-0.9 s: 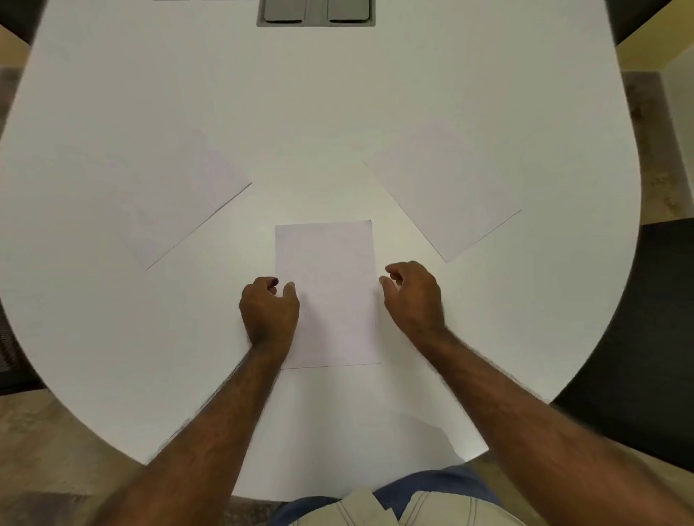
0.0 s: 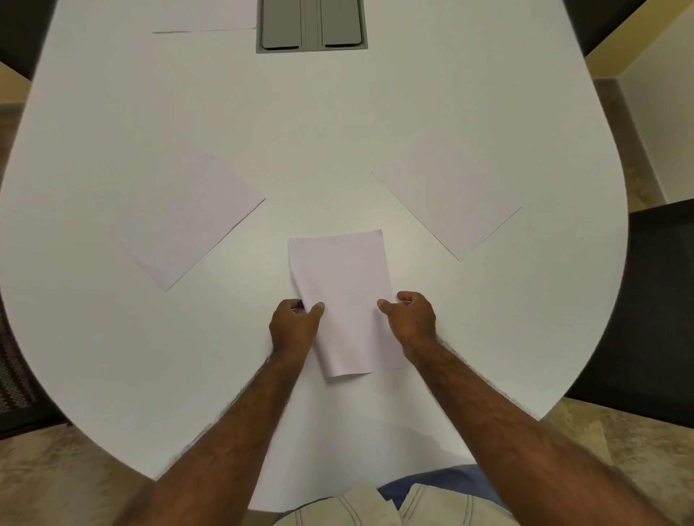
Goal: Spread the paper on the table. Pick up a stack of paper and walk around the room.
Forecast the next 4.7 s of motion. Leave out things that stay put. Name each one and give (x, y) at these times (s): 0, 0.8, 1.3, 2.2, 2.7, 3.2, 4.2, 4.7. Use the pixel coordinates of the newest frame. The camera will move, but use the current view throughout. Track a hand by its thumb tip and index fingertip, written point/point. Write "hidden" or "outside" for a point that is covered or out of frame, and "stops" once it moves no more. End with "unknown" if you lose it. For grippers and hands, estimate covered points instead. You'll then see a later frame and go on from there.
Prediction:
white paper sheet: (347, 304) (366, 327) (463, 390) outside outside outside outside outside
left hand: (319, 304)/(304, 306) (333, 331)/(327, 320) (416, 369)/(410, 359) outside outside outside outside outside
right hand: (382, 301)/(400, 296) (417, 329)/(416, 325) (520, 403)/(518, 400) outside outside outside outside outside

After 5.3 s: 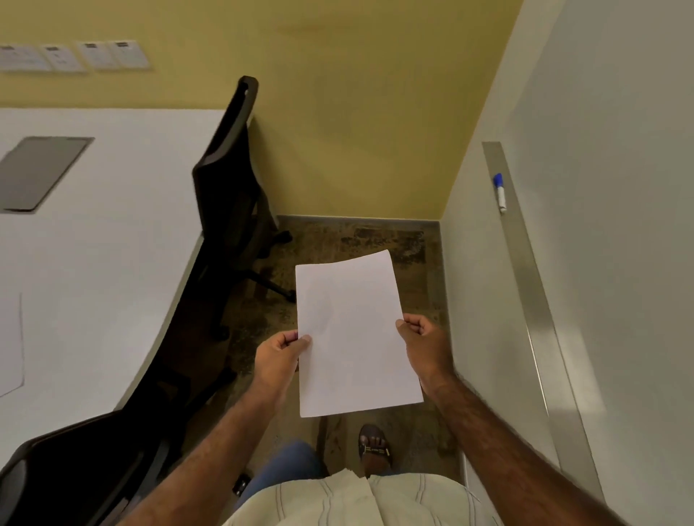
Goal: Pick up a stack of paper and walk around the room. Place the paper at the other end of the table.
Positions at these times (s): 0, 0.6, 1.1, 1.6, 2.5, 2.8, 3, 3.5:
white paper sheet: (352, 334) (270, 276) (203, 268) (154, 254) (84, 226) (82, 206) (87, 195) (93, 180)
left hand: (306, 337)/(308, 338) (229, 293)/(231, 293) (165, 291)/(165, 290) (123, 283)/(124, 285) (55, 251)/(57, 255) (56, 228)/(58, 232) (62, 214)/(65, 219) (78, 201)/(83, 203)
right hand: (401, 320)/(400, 318) (305, 249)/(306, 251) (228, 235)/(229, 237) (175, 222)/(177, 224) (103, 194)/(105, 197) (101, 180)/(103, 182) (104, 171)/(108, 173) (107, 158)/(110, 159)

